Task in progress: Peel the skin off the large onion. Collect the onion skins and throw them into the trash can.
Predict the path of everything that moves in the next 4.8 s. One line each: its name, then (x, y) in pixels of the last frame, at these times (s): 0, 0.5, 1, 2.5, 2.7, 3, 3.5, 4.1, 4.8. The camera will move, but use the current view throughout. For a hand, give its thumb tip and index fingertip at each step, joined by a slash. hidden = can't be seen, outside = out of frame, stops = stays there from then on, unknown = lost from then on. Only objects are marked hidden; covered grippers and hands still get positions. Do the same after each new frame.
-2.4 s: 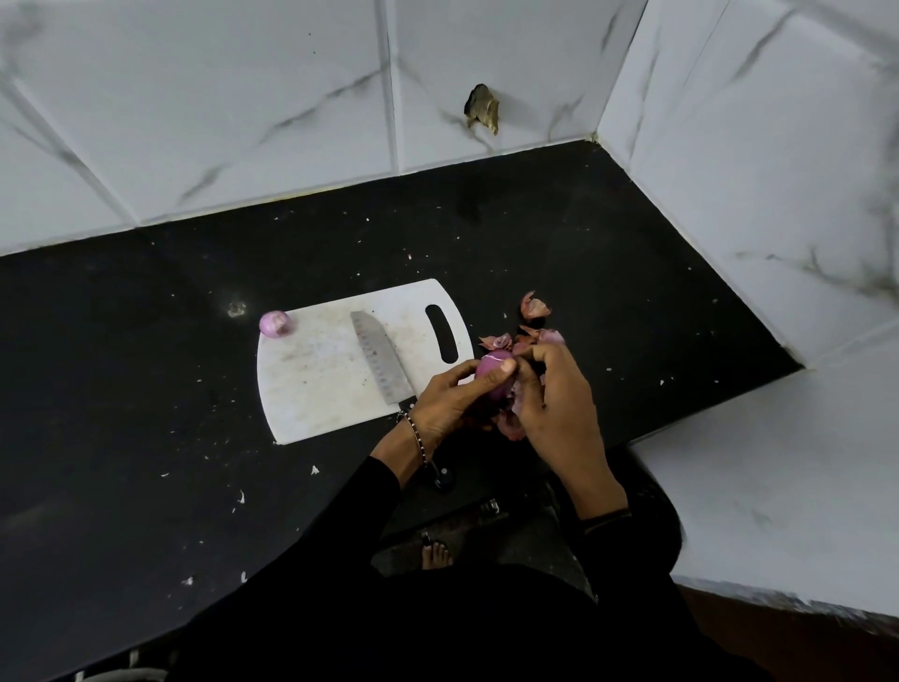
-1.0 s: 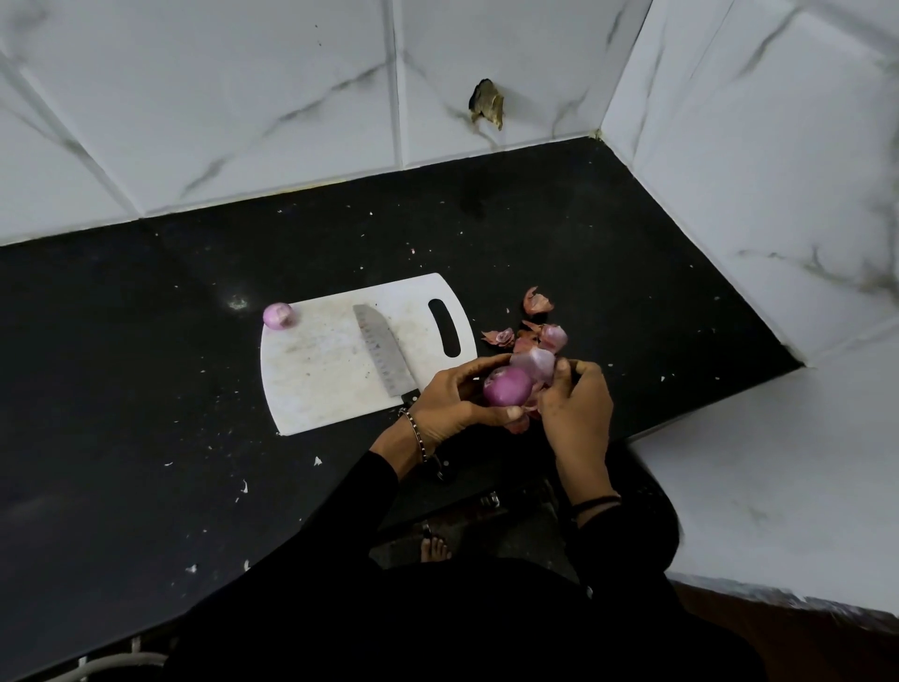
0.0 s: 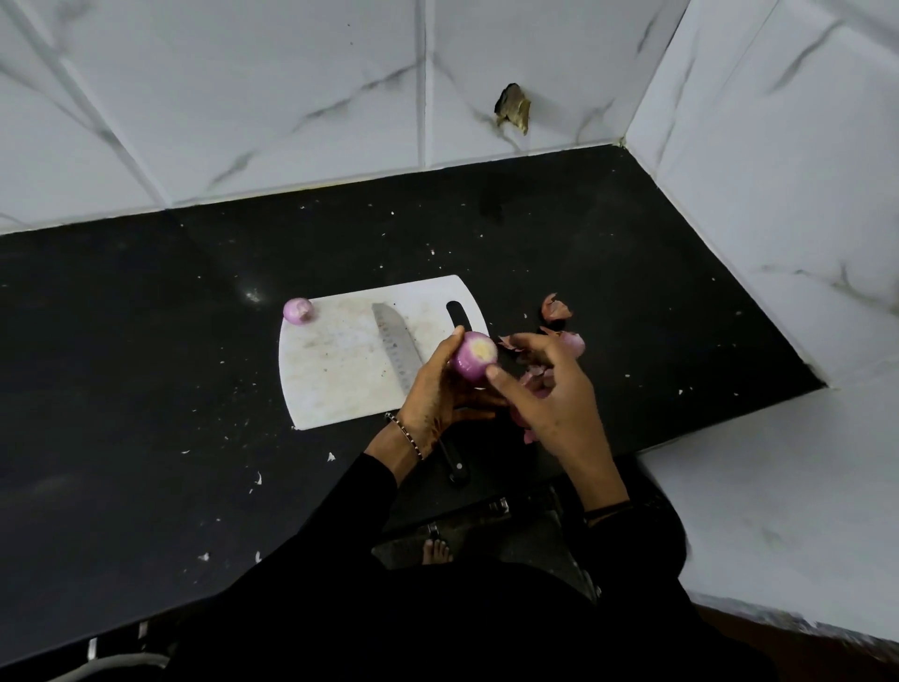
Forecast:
large red onion: (475, 356) (419, 345) (351, 312) (370, 322) stops
pile of onion skins: (548, 359) (548, 359) (548, 359) (548, 359) (548, 359) (548, 359) (547, 390) (548, 382) (547, 379)
left hand: (465, 331)/(498, 359) (407, 314)/(424, 351) (319, 325)/(328, 328) (348, 343)/(349, 342) (378, 336)/(382, 336) (444, 321)/(448, 320) (519, 335)/(514, 316) (526, 374)/(525, 342) (519, 432)/(530, 339)
right hand: (491, 370)/(510, 336) (396, 373)/(416, 323) (335, 335)/(352, 296) (361, 343)/(379, 301) (386, 337)/(408, 300) (452, 325)/(468, 299) (528, 333)/(534, 306) (547, 347)/(562, 315) (539, 434)/(577, 335)

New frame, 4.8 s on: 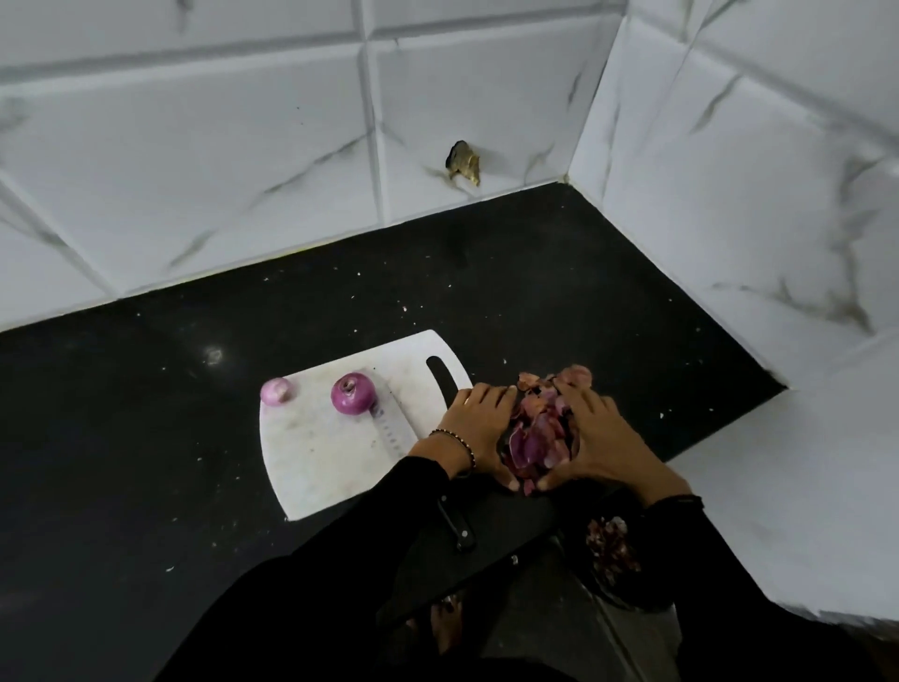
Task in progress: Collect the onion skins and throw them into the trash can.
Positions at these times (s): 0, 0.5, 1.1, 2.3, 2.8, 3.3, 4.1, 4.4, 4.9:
pile of onion skins: (539, 429) (538, 414) (538, 407) (577, 408) (685, 425) (762, 500) (710, 523) (695, 521) (695, 521)
left hand: (519, 484)/(515, 387) (518, 441)/(514, 378) (518, 445)/(530, 371) (556, 418)/(571, 405) (647, 430)/(653, 420) (714, 508)/(714, 496) (689, 543)/(678, 518) (677, 550)/(670, 527) (682, 553)/(671, 537)
right hand: (539, 483)/(559, 376) (536, 449)/(553, 375) (529, 450)/(554, 372) (571, 426)/(566, 420) (654, 433)/(652, 432) (723, 505)/(721, 501) (688, 544)/(686, 526) (691, 549)/(687, 538) (701, 547)/(696, 536)

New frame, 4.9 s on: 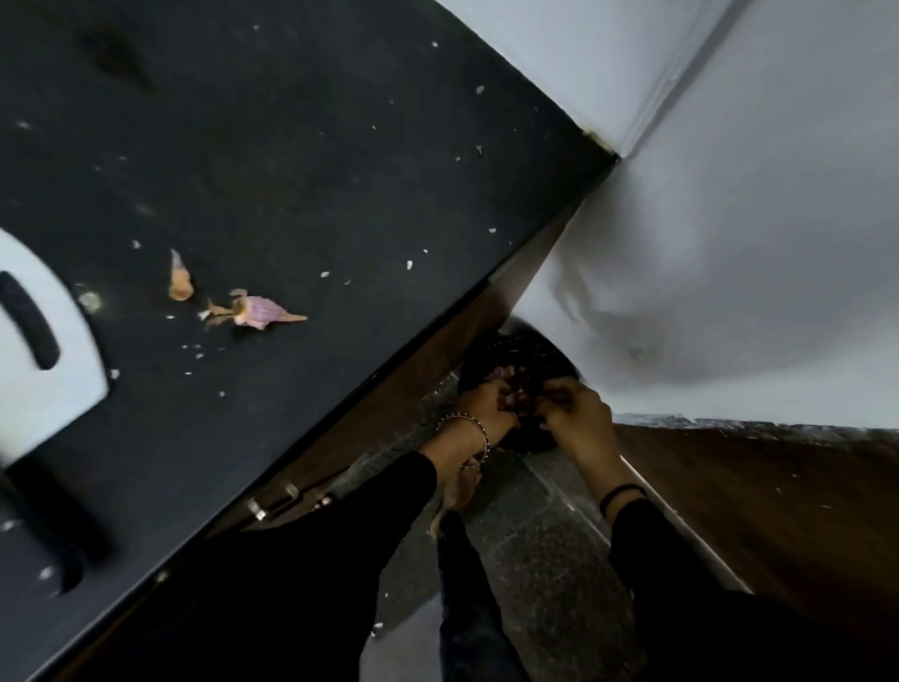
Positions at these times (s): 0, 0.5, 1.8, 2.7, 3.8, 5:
small onion skin scraps: (253, 311) (253, 311) (239, 321) (221, 327) hidden (340, 379)
left hand: (519, 420)/(513, 399) (426, 358)/(432, 321) (138, 382)/(137, 301) (115, 379)/(114, 276) (117, 398)/(121, 326) (236, 424)/(256, 394)
right hand: (542, 405)/(539, 392) (434, 327)/(428, 308) (182, 371)/(145, 296) (162, 363)/(141, 303) (168, 380)/(175, 360) (266, 386)/(280, 374)

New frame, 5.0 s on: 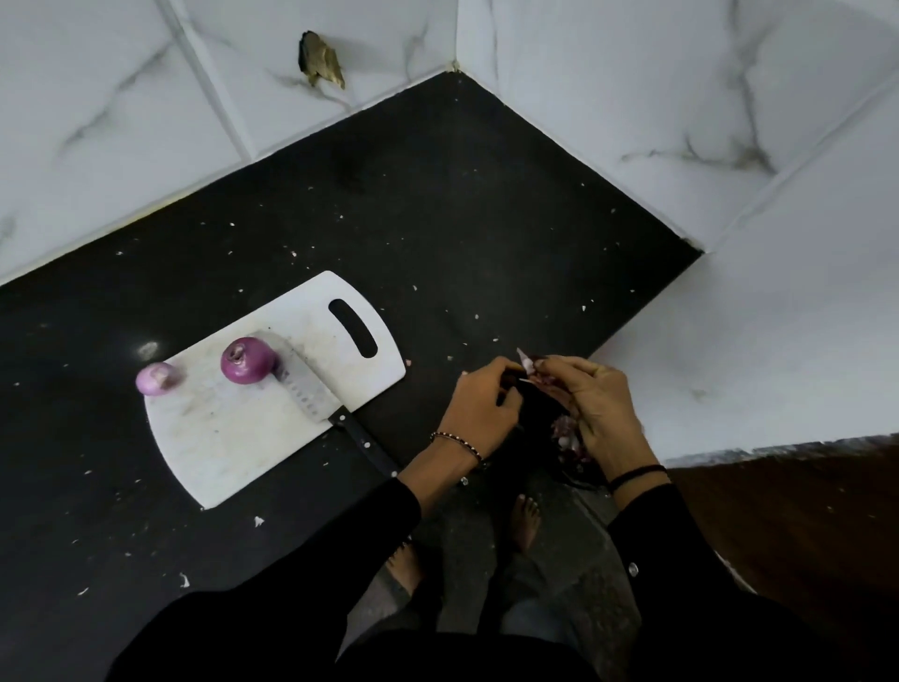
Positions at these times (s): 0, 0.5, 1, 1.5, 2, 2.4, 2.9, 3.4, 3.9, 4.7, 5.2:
small onion skin scraps: (541, 377) (618, 424) (626, 421) hidden hidden hidden hidden hidden hidden hidden hidden
left hand: (514, 387)/(524, 371) (595, 433)/(601, 422) (608, 429)/(600, 407) (609, 416)/(610, 402) (591, 391)/(593, 376) (461, 368)/(462, 348) (442, 382)/(438, 337) (384, 343)/(364, 297) (395, 369)/(387, 328) (422, 410)/(416, 381) (400, 384)/(390, 318)
right hand: (537, 365)/(535, 361) (626, 417)/(623, 415) (629, 408)/(631, 418) (630, 408)/(629, 405) (599, 388)/(602, 380) (504, 353)/(507, 326) (451, 365)/(461, 319) (390, 332)/(376, 298) (420, 321)/(412, 275) (444, 411)/(460, 366) (452, 365)/(462, 315)

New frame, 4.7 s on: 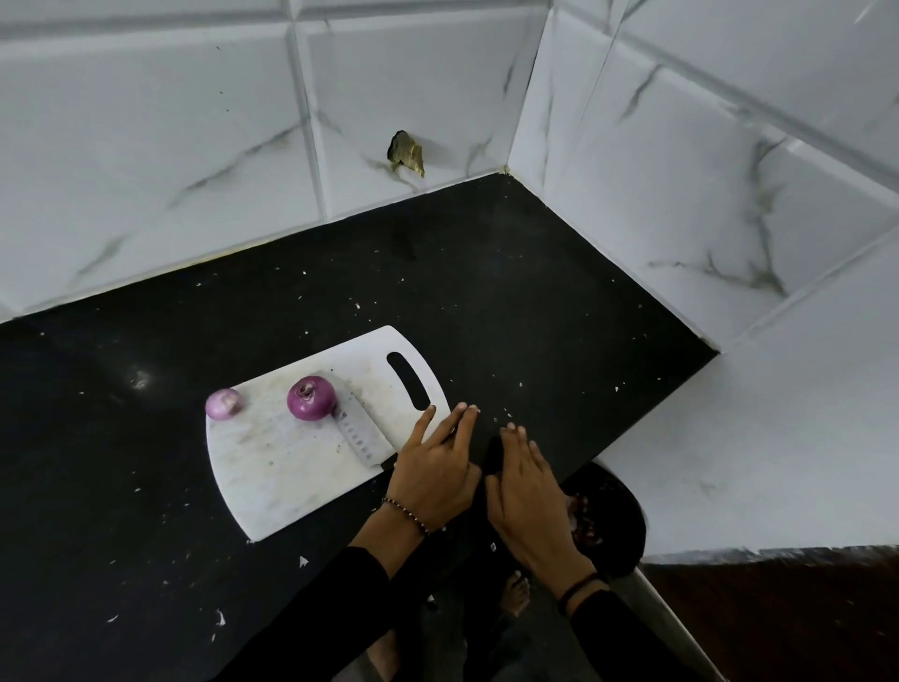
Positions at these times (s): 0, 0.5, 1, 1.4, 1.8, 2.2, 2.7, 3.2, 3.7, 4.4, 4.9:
left hand: (473, 465)/(464, 437) (454, 438)/(452, 375) (442, 423)/(440, 369) (441, 423)/(440, 371) (461, 430)/(461, 378) (483, 441)/(491, 394) (477, 439)/(486, 384) (460, 419)/(462, 376) (469, 419)/(472, 384) (461, 415)/(465, 377) (615, 464)/(628, 443)
right hand: (494, 468)/(507, 428) (500, 425)/(511, 381) (464, 432)/(462, 412) (465, 430)/(464, 408) (520, 432)/(522, 411) (491, 461)/(499, 412) (497, 451)/(503, 406) (486, 432)/(489, 428) (488, 402)/(484, 403) (504, 423)/(508, 417) (638, 468)/(638, 462)

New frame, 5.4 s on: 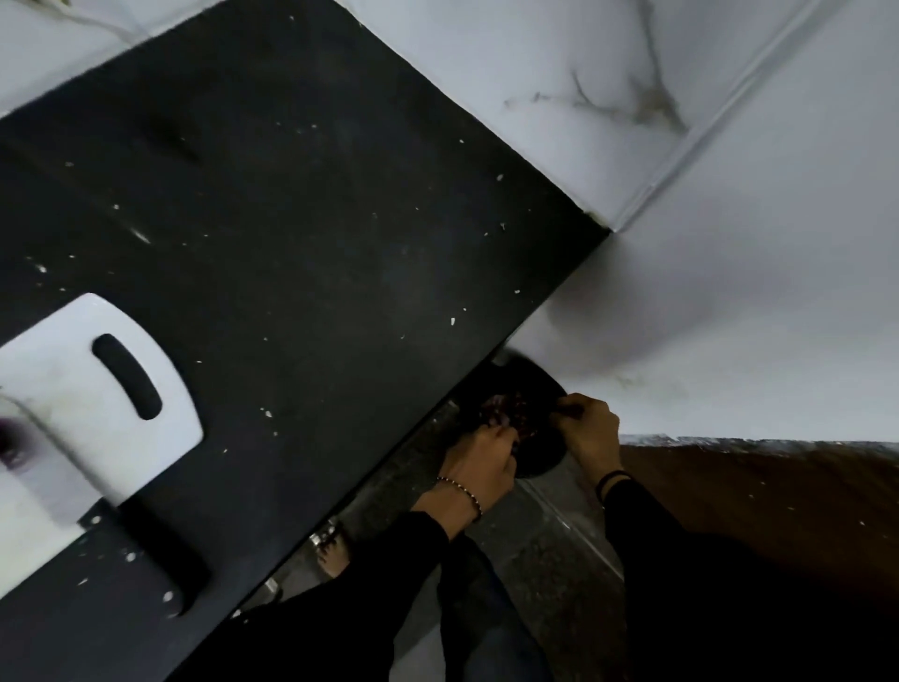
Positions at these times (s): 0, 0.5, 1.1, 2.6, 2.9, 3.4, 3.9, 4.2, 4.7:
left hand: (505, 454)/(508, 443) (521, 427)/(526, 414) (431, 409)/(439, 400) (256, 410)/(263, 383) (327, 409)/(335, 385) (463, 405)/(477, 388) (402, 344)/(403, 317) (429, 349)/(438, 327) (515, 367)/(521, 358)
right hand: (552, 419)/(553, 406) (559, 408)/(559, 397) (453, 377)/(456, 316) (281, 453)/(324, 366) (369, 398)/(425, 338) (546, 444)/(542, 420) (421, 357)/(437, 299) (517, 341)/(569, 315) (563, 379)/(561, 368)

